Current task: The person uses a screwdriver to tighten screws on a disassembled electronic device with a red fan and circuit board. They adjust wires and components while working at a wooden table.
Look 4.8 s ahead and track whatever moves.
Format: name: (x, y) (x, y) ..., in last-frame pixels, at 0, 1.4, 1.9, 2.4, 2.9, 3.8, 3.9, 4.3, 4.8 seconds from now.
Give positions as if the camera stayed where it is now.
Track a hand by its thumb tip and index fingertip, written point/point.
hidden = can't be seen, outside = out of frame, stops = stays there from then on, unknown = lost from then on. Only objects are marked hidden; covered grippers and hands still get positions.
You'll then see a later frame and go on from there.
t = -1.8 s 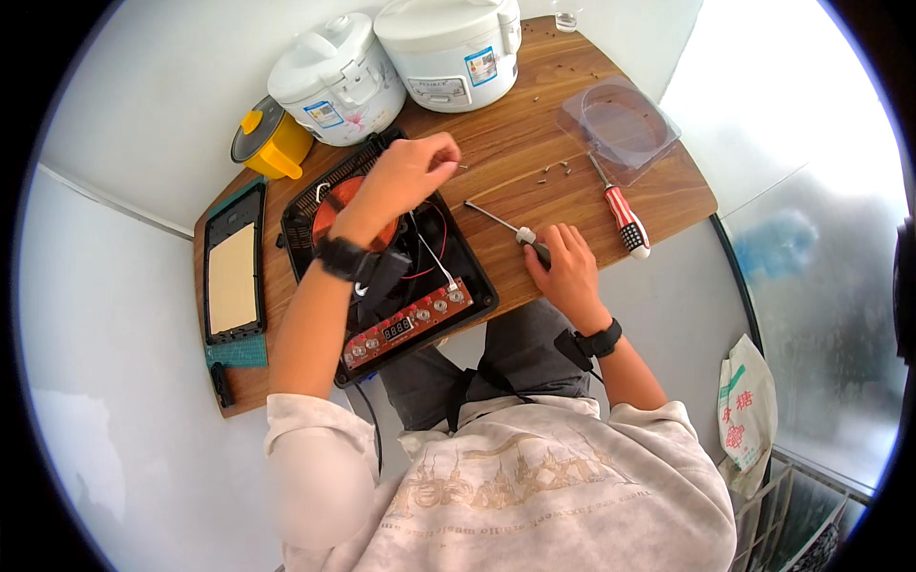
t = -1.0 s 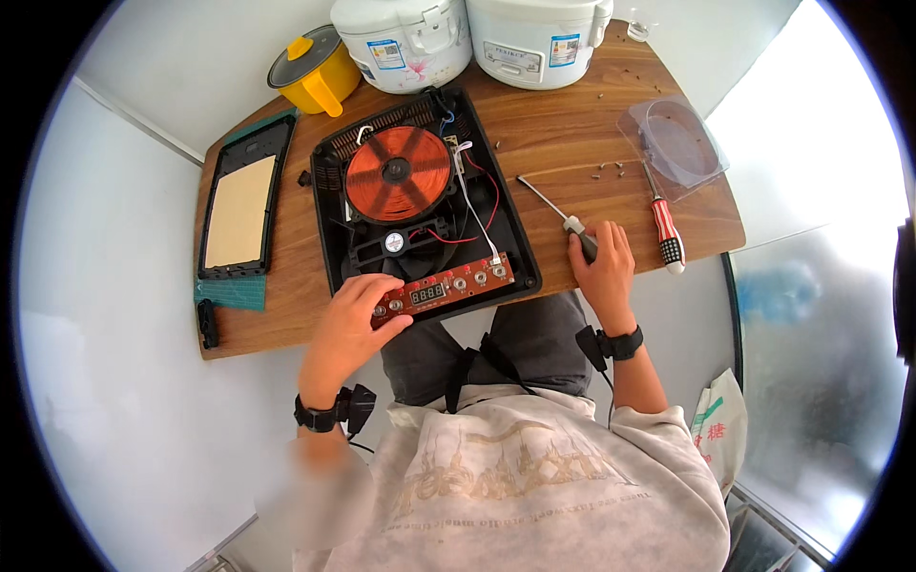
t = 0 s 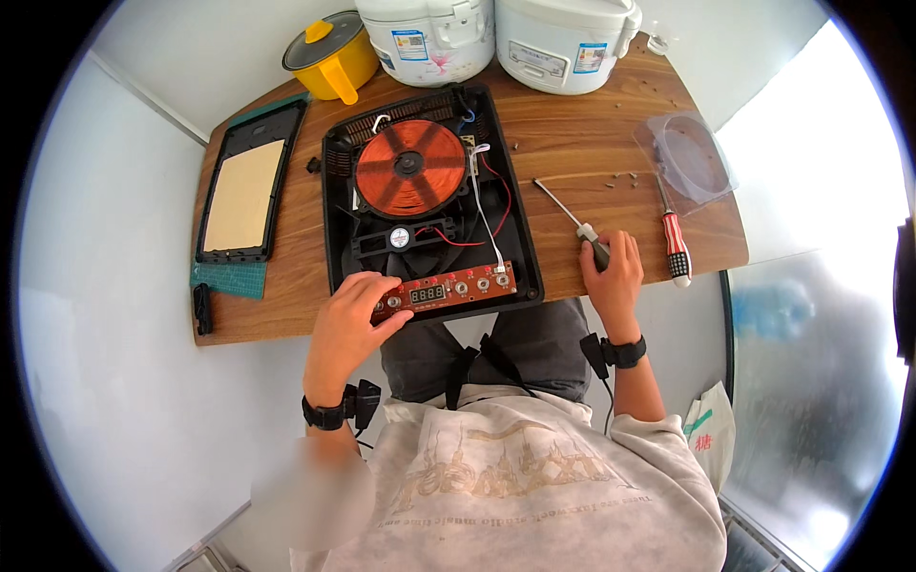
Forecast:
gray and white screwdriver: (585, 232) (602, 290) (598, 276) (597, 283) stops
left hand: (404, 316)/(395, 282) (490, 294)/(485, 265) stops
right hand: (588, 244)/(602, 242) (635, 285)/(653, 276) (628, 267)/(656, 264) (626, 266)/(651, 270) stops

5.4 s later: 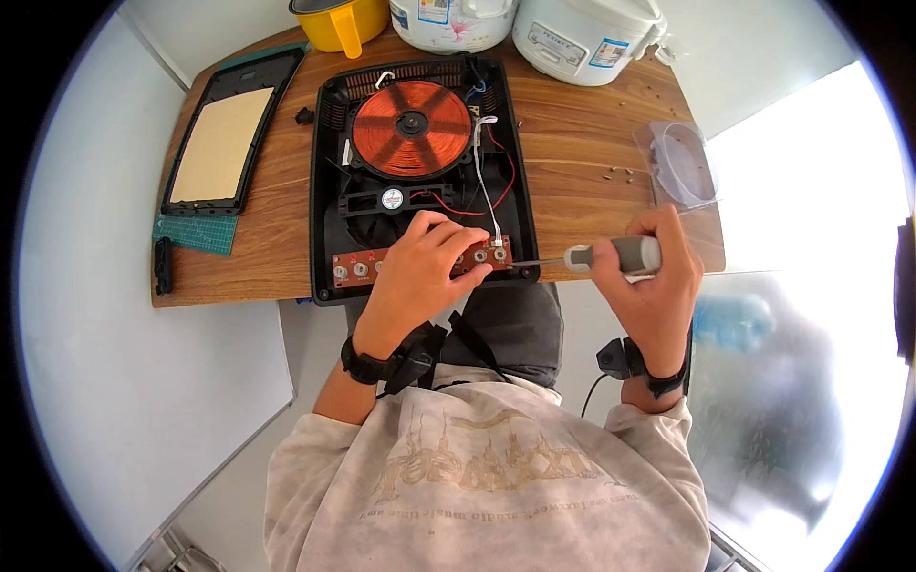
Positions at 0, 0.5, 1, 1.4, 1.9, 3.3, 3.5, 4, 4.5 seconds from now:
gray and white screwdriver: (581, 257) (546, 229) (533, 243) (537, 258) (557, 277) (577, 256) (573, 262) (556, 256) (544, 256)
right hand: (595, 245)/(631, 242) (543, 228)/(577, 186) (551, 243)/(558, 212) (551, 267)/(565, 238) (551, 287)/(604, 255) (577, 263)/(649, 215) (570, 272)/(636, 227) (567, 264)/(623, 223) (552, 255)/(599, 212)

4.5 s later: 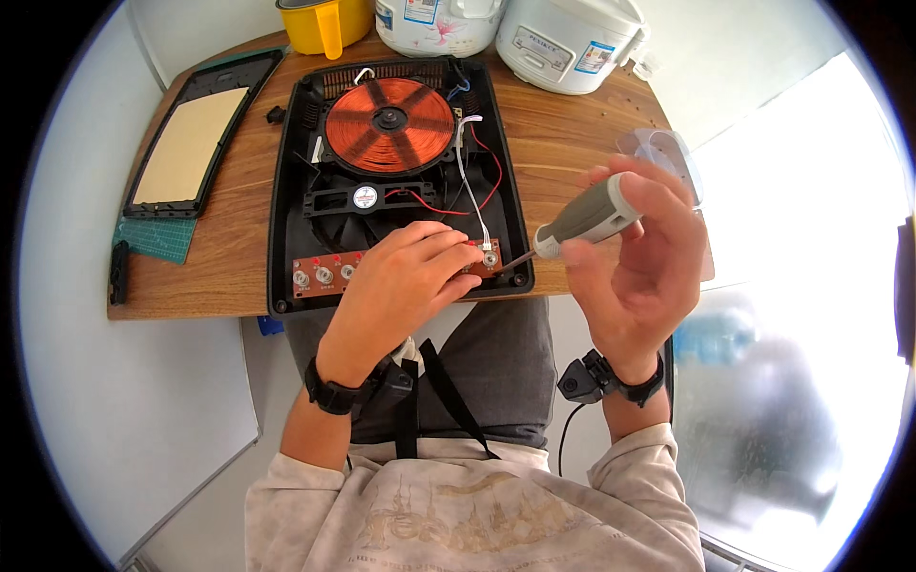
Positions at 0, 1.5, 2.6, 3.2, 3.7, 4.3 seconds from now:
gray and white screwdriver: (554, 237) (572, 230) (535, 234) (542, 251) (550, 239) (579, 235)
right hand: (561, 241)/(621, 172) (575, 228)/(651, 164) (538, 251)/(564, 166) (539, 279)/(567, 219) (554, 262)/(589, 194) (585, 234)/(637, 170)

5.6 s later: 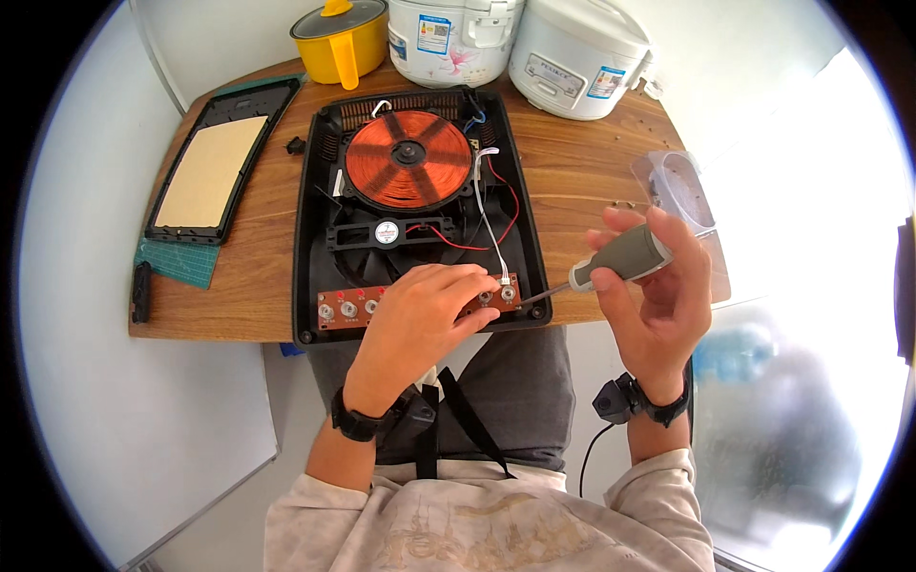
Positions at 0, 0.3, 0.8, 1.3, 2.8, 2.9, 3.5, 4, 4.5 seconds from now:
gray and white screwdriver: (587, 275) (588, 272) (585, 286) (601, 282) (558, 301) (557, 302) (569, 335) (580, 328) (622, 271)
right hand: (589, 274)/(635, 206) (587, 279)/(641, 207) (593, 273)/(644, 203) (612, 260)/(681, 192) (567, 279)/(587, 216) (566, 283)/(584, 222) (593, 315)/(599, 276) (607, 338)/(608, 313) (620, 289)/(641, 286)

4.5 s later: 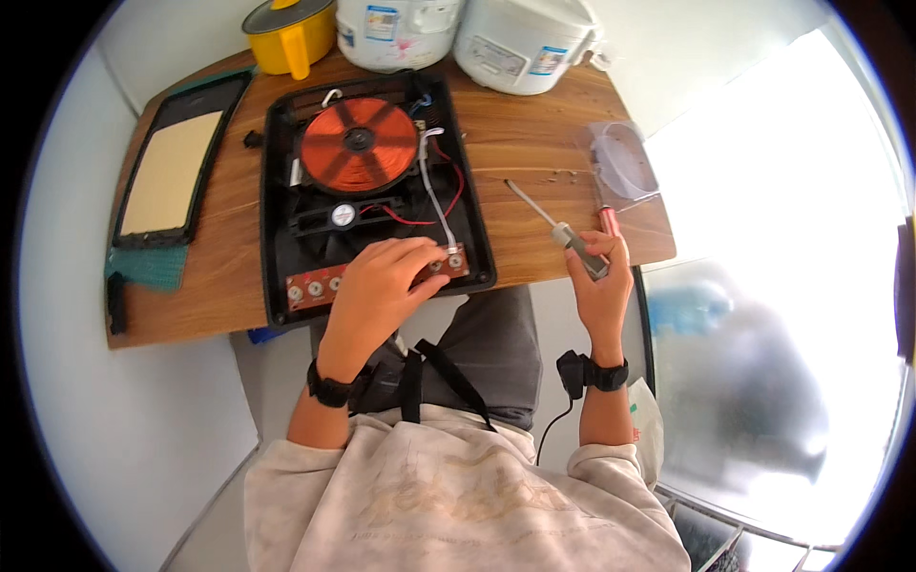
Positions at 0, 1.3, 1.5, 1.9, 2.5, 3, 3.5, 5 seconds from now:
gray and white screwdriver: (564, 235) (530, 218) stops
stars-and-stripes screwdriver: (608, 222) (651, 238) (592, 273) (539, 259) (528, 260) (532, 259) (512, 256) (503, 243)
right hand: (569, 253)/(588, 248) (667, 249)/(681, 242) (631, 259)/(644, 249) (561, 243)/(588, 236) (551, 242)/(581, 231) (553, 242)/(582, 233) (535, 253)/(551, 209) (535, 238)/(550, 191)

